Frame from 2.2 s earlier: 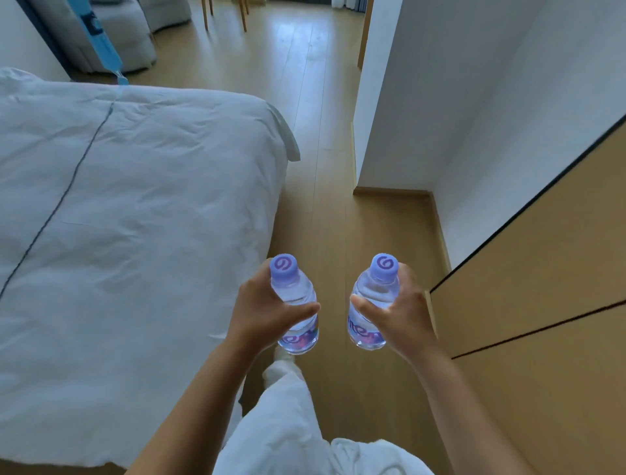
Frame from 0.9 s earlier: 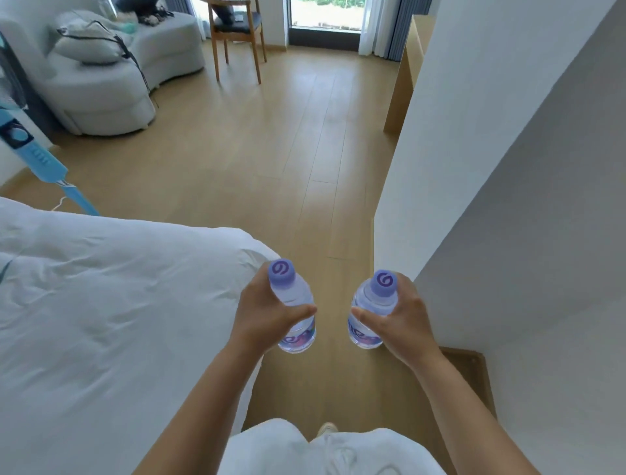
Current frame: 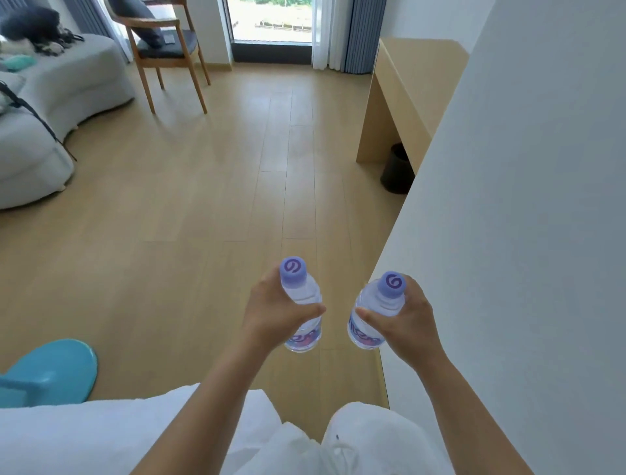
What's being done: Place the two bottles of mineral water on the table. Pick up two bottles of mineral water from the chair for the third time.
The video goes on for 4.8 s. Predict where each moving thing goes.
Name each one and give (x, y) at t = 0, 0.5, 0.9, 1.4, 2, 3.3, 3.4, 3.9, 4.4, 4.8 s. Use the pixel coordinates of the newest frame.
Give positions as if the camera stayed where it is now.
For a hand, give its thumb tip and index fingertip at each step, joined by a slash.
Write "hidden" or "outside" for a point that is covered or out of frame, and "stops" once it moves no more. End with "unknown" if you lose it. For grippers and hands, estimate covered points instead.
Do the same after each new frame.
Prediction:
clear water bottle with purple cap: (301, 306) (329, 169) (344, 118) (364, 65) (426, 46) (477, 53) (477, 55) (472, 58) hidden hidden
clear water bottle with purple cap: (376, 311) (372, 180) (384, 132) (395, 86) (455, 81) (507, 77) (507, 77) (507, 77) hidden hidden
left hand: (324, 305)/(306, 278) (343, 170)/(333, 151) (355, 118)/(349, 106) (372, 70)/(371, 56) (433, 50)/(435, 43) (484, 57)/(487, 55) (485, 58)/(486, 59) (441, 95)/(450, 103) (358, 132)/(369, 146) (342, 181)/(356, 200)
right hand: (356, 309)/(376, 281) (358, 176)/(373, 155) (372, 124)/(384, 114) (387, 78)/(396, 71) (451, 67)/(463, 67) (501, 68)/(516, 75) (490, 76)/(501, 77) (441, 98)/(445, 99) (325, 143)/(322, 152) (312, 194)/(308, 202)

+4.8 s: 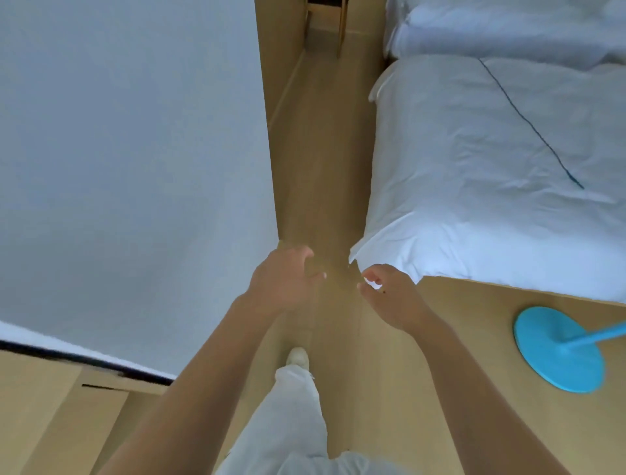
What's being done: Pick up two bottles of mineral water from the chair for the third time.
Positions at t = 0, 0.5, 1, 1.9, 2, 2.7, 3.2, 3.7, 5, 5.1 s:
left hand: (324, 268)/(311, 248) (335, 159)/(326, 149) (360, 89)/(351, 87) (349, 19)/(343, 20) (347, 14)/(341, 15) outside outside outside outside outside
right hand: (361, 283)/(364, 284) (362, 169)/(365, 167) (379, 101)/(381, 102) (367, 27)/(369, 35) (364, 21)/(366, 28) outside outside outside outside outside

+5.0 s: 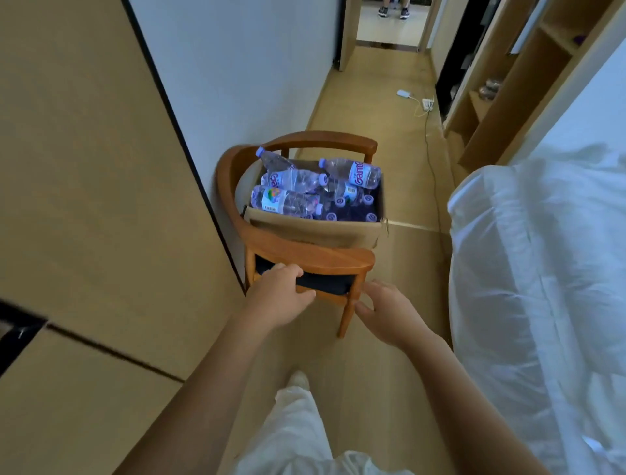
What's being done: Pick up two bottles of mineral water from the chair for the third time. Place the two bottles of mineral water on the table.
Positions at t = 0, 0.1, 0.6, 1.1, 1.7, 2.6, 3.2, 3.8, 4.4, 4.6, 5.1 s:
clear water bottle with purple cap: (293, 180) (293, 180) (293, 180) (293, 180) (294, 183) (315, 141) (417, 203) outside hidden hidden hidden
clear water bottle with purple cap: (352, 172) (352, 172) (352, 172) (352, 172) (350, 170) (351, 172) (445, 258) outside hidden hidden hidden
left hand: (313, 285)/(301, 265) (309, 249)/(297, 233) (301, 184)/(292, 182) (312, 172)/(306, 155) (310, 193)/(311, 176) (330, 141)/(321, 132) (436, 212)/(433, 211) outside unknown
right hand: (354, 297)/(352, 289) (345, 263)/(346, 261) (328, 200)/(328, 201) (343, 170)/(345, 173) (342, 165)/(345, 157) (347, 175)/(363, 154) (420, 243)/(462, 235) outside unknown

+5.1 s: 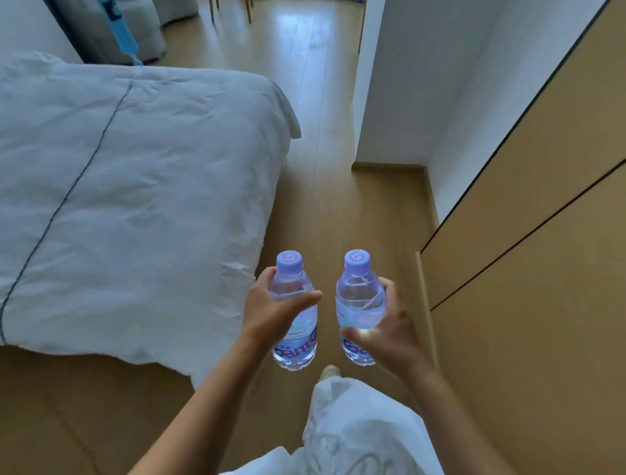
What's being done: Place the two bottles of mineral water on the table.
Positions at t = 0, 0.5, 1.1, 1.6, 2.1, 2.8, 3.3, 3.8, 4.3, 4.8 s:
clear water bottle with purple cap: (292, 311) (336, 176) (331, 55) (327, 19) outside outside outside outside outside outside
clear water bottle with purple cap: (360, 308) (389, 178) (367, 64) (354, 25) outside outside outside outside outside outside
left hand: (318, 295)/(299, 281) (357, 159)/(341, 158) (345, 38)/(335, 44) (337, 7)/(330, 9) outside outside outside outside outside outside
right hand: (340, 332)/(363, 285) (372, 200)/(390, 166) (354, 81)/(370, 59) (344, 38)/(355, 20) (338, 6)/outside outside outside outside outside outside

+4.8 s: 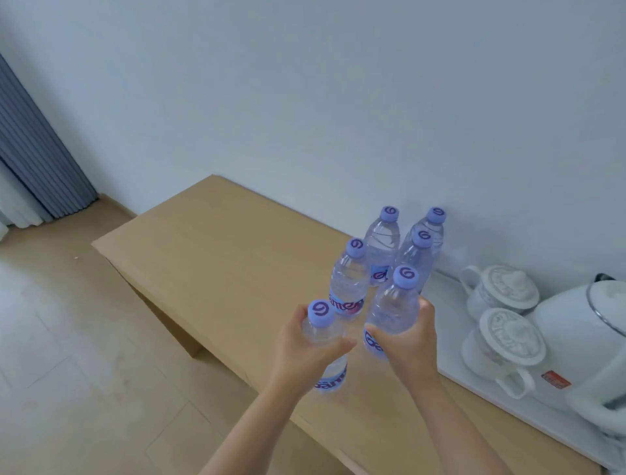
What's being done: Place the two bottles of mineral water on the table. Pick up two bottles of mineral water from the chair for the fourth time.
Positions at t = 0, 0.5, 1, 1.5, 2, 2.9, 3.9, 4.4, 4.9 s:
clear water bottle with purple cap: (326, 347) (342, 318) (340, 320) (340, 320) hidden hidden hidden hidden hidden
left hand: (354, 342)/(332, 321) (365, 332)/(360, 302) (332, 392)/(324, 340) outside unknown
right hand: (365, 327)/(399, 299) (365, 319)/(405, 294) (399, 351)/(429, 334) outside unknown

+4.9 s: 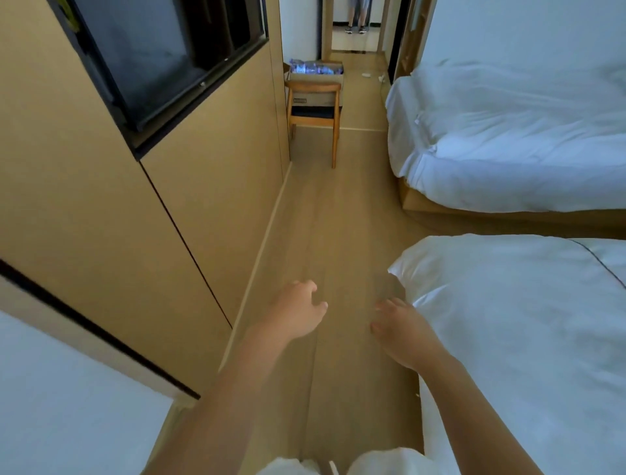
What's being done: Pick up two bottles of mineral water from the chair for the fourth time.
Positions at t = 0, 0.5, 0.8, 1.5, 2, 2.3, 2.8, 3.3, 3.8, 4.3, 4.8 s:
water bottle with rainbow label: hidden hidden hidden hidden (305, 71) (305, 71) (305, 71) (305, 71) (305, 71) (310, 62) (317, 61)
left hand: (325, 298)/(313, 284) (330, 191)/(320, 188) (341, 142)/(331, 142) (325, 86)/(319, 88) (327, 71)/(322, 72) (329, 57)/(324, 58) (319, 55)/(315, 57) (313, 55)/(310, 53) (311, 72)/(311, 68) (318, 62)/(312, 60) (312, 55)/(310, 59)
right hand: (371, 318)/(373, 307) (356, 209)/(357, 202) (364, 148)/(364, 143) (341, 94)/(342, 92) (340, 79)/(341, 78) (342, 63)/(343, 65) (334, 59)/(333, 61) (326, 55)/(326, 57) (328, 61)/(329, 63) (323, 65)/(321, 63) (320, 72)/(317, 70)

